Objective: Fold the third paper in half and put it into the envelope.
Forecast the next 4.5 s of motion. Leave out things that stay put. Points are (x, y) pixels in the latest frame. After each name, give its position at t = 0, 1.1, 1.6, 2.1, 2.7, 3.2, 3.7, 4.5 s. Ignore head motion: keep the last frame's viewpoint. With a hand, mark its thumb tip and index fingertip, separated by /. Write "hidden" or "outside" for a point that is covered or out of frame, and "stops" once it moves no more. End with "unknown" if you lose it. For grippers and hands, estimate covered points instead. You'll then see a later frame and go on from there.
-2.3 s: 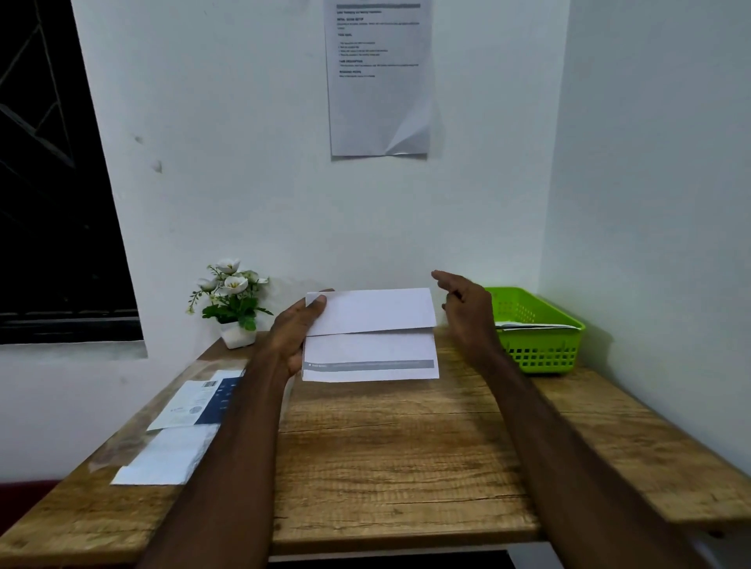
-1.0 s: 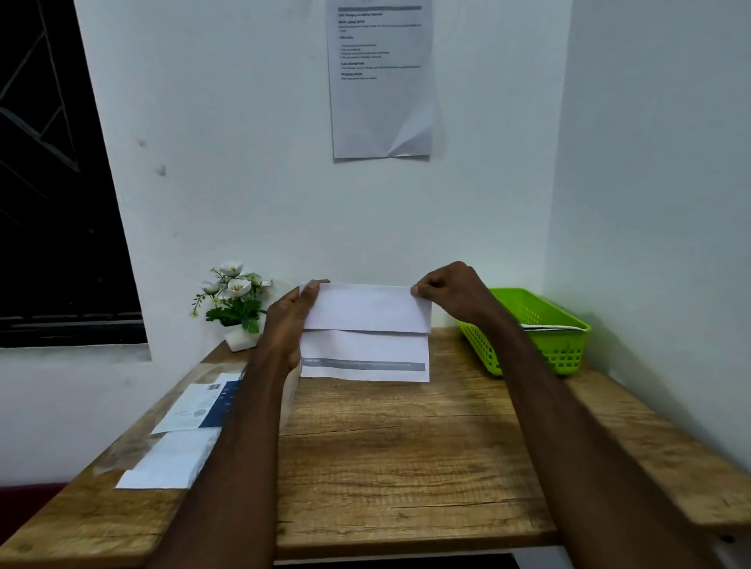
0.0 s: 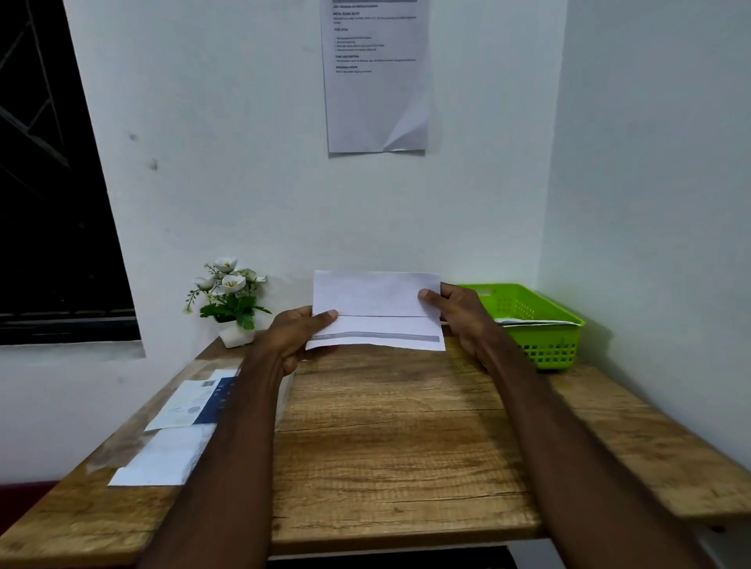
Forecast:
folded white printed paper: (377, 311) (359, 305) (370, 316) (380, 330) (360, 323) (358, 332) (380, 367) (386, 376)
left hand: (337, 314)/(335, 317) (309, 290)/(322, 297) (329, 298)/(336, 295) (350, 291)/(360, 296) (311, 292)/(322, 296) (308, 307)/(318, 313) (330, 351)/(327, 360) (328, 305)/(330, 310)
right hand: (422, 293)/(416, 292) (431, 316)/(396, 295) (425, 292)/(412, 273) (366, 289)/(367, 309) (409, 307)/(415, 322) (421, 308)/(425, 329) (421, 317)/(425, 339) (352, 355)/(359, 368)

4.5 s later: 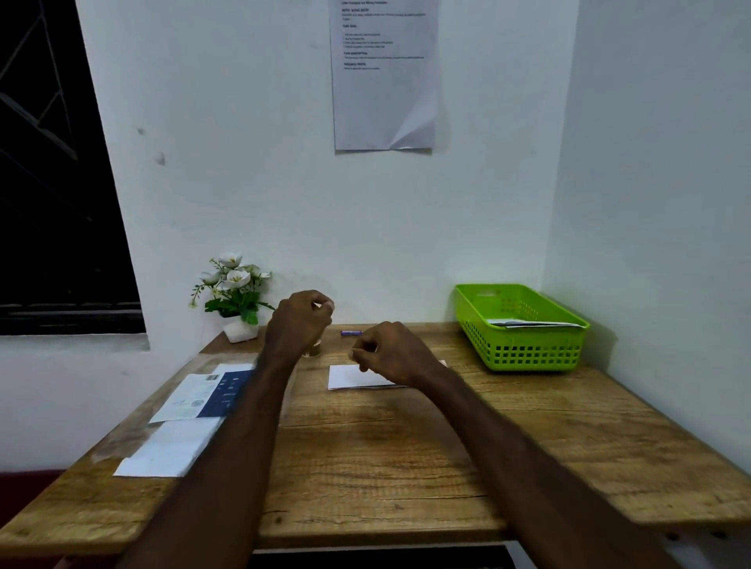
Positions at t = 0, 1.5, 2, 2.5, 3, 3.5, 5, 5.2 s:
white envelope: (178, 440) (176, 420) (214, 348) (302, 239) (343, 320) (330, 351) (298, 302) (292, 308)
left hand: (332, 303)/(334, 308) (214, 347)/(215, 349) unknown
right hand: (355, 353)/(361, 366) (212, 412)/(219, 408) (277, 275)/(279, 282) (389, 189)/(384, 199) (410, 271)/(400, 269) (382, 297)/(381, 309) (355, 340)/(340, 343) (350, 346)/(331, 352)

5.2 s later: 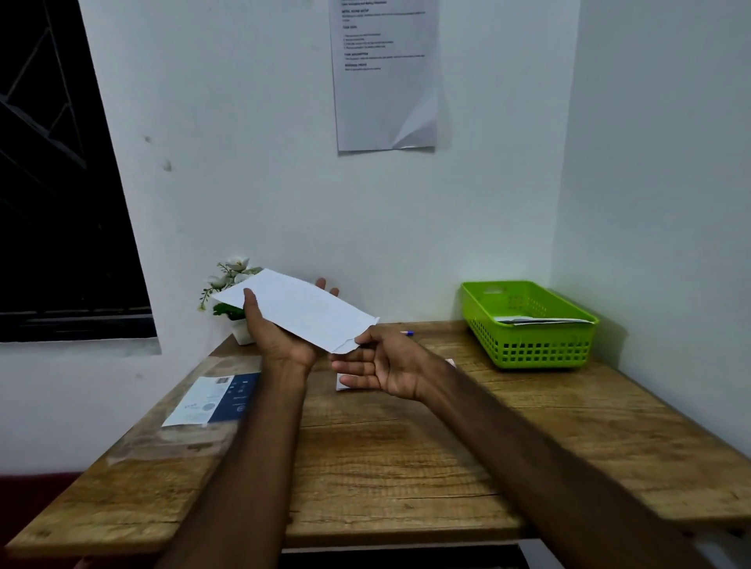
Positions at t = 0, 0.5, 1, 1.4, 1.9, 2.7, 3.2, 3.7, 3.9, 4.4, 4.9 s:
folded white printed paper: (352, 381) (352, 381) (352, 381) (352, 381) (352, 381) (398, 375) (406, 376) (409, 347) (401, 290) (376, 341) (384, 344)
white envelope: (299, 310) (292, 310) (291, 310) (297, 304) (294, 305) (281, 298) (270, 302) (266, 302) (261, 303) (258, 303) (251, 304)
left hand: (260, 285)/(299, 279) (250, 284)/(292, 277) (251, 290)/(298, 281) (273, 280)/(301, 279) (283, 286)/(307, 284) (266, 280)/(298, 275) (248, 285)/(285, 279) (244, 287)/(282, 279) (239, 285)/(278, 278) (232, 284)/(270, 274) (223, 285)/(265, 273)
right hand: (357, 346)/(338, 353) (343, 355)/(339, 357) (338, 349)/(335, 354) (350, 323)/(342, 349) (334, 342)/(345, 348) (409, 374)/(419, 359) (409, 391)/(441, 368) (423, 351)/(425, 342) (426, 292)/(421, 287) (404, 333)/(396, 333) (411, 334)/(406, 334)

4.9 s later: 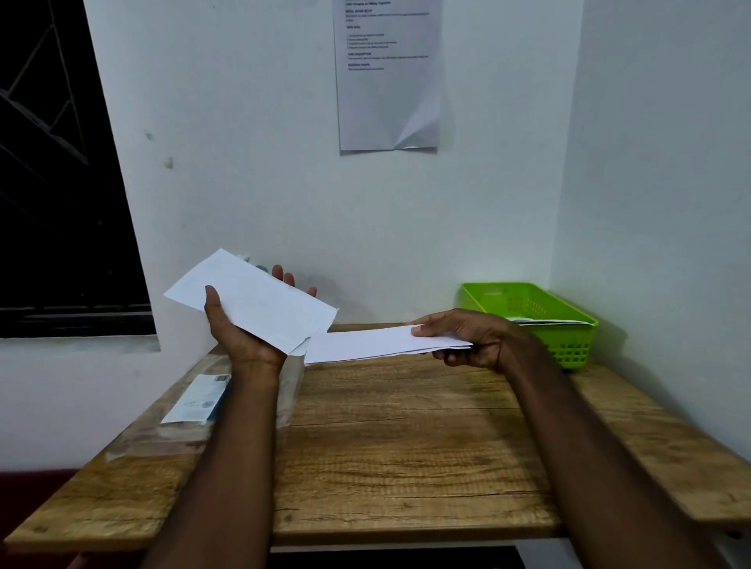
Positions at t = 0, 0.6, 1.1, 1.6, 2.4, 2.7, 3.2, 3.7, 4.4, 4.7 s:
folded white printed paper: (385, 344) (382, 340) (376, 335) (372, 342) (359, 332) (355, 334) (339, 337) (343, 337) (360, 346) hidden
white envelope: (252, 302) (251, 301) (250, 304) (256, 317) (256, 307) (281, 307) (264, 307) (273, 306) (307, 303) (298, 304)
left hand: (225, 283)/(267, 272) (220, 284)/(267, 273) (220, 288)/(266, 274) (217, 298)/(267, 280) (236, 286)/(273, 281) (267, 287)/(294, 285) (246, 289)/(275, 283) (256, 285)/(285, 283) (303, 284)/(327, 285) (289, 282)/(314, 282)
right hand: (412, 334)/(406, 334) (413, 331)/(409, 332) (411, 327)/(406, 327) (407, 334)/(405, 338) (393, 330)/(390, 330) (372, 334)/(370, 338) (383, 336)/(378, 348) (368, 342)/(368, 347) (364, 344)/(370, 346) (363, 329)/(373, 344)

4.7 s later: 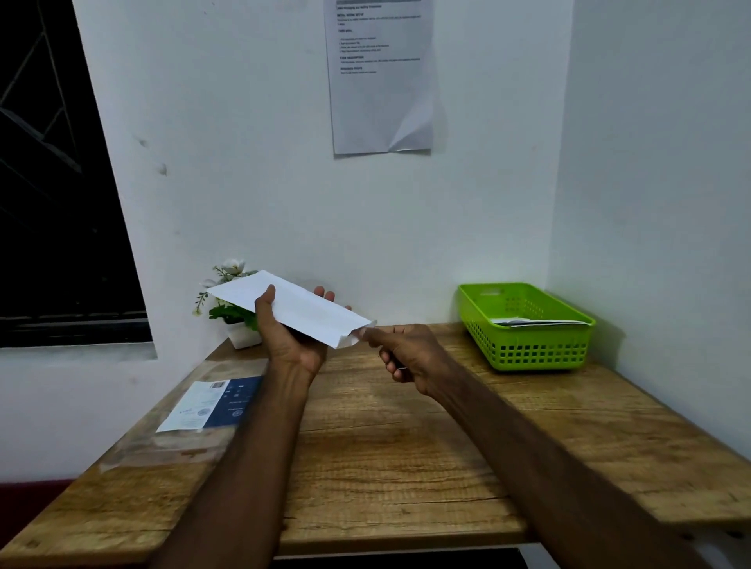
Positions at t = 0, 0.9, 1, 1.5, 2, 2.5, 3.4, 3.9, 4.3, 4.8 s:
white envelope: (293, 309) (304, 306) (313, 304) (347, 297) (365, 325) (364, 345) (368, 382) (375, 394) (374, 400) (363, 391)
left hand: (284, 287)/(309, 286) (307, 294)/(319, 291) (323, 302)/(324, 293) (272, 289)/(274, 298) (345, 299)/(321, 273) (377, 290)/(376, 298) (359, 289)/(365, 298) (372, 306)/(374, 315) (377, 307)/(379, 322) (357, 295)/(362, 304)
right hand: (359, 333)/(369, 347) (364, 343)/(357, 356) (378, 332)/(367, 341) (410, 298)/(402, 295) (421, 302)/(406, 302) (422, 287)/(411, 297) (418, 309)/(399, 309) (386, 300)/(390, 315) (390, 314)/(393, 328) (405, 308)/(404, 318)

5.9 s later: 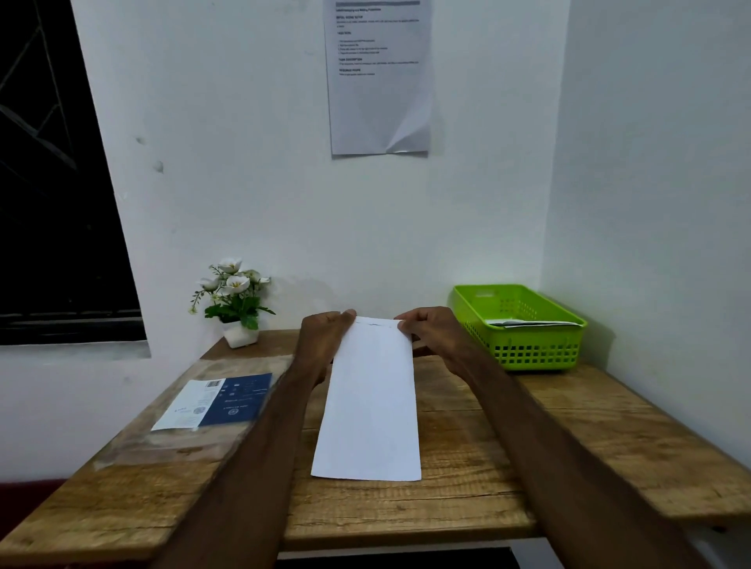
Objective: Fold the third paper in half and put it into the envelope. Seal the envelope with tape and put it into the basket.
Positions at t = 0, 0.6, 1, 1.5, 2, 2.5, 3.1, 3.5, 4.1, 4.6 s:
white envelope: (370, 397) (370, 422) stops
small tape roll: hidden (314, 347) (315, 349) (366, 323) (370, 312) (378, 309) (375, 299) (377, 296) (373, 294) (353, 288)
left hand: (351, 310)/(352, 330) (303, 342)/(307, 327) (313, 352)/(313, 344) (360, 323)/(365, 327) (355, 306)/(373, 318) (365, 306)/(379, 315) (374, 302)/(382, 303) (377, 301)/(383, 301) (367, 293)/(376, 299) (345, 288)/(354, 291)
right hand: (403, 328)/(395, 328) (401, 367)/(402, 372) (399, 367)/(396, 369) (396, 365)/(391, 366) (372, 329)/(374, 314) (375, 312)/(375, 309) (381, 302)/(382, 303) stops

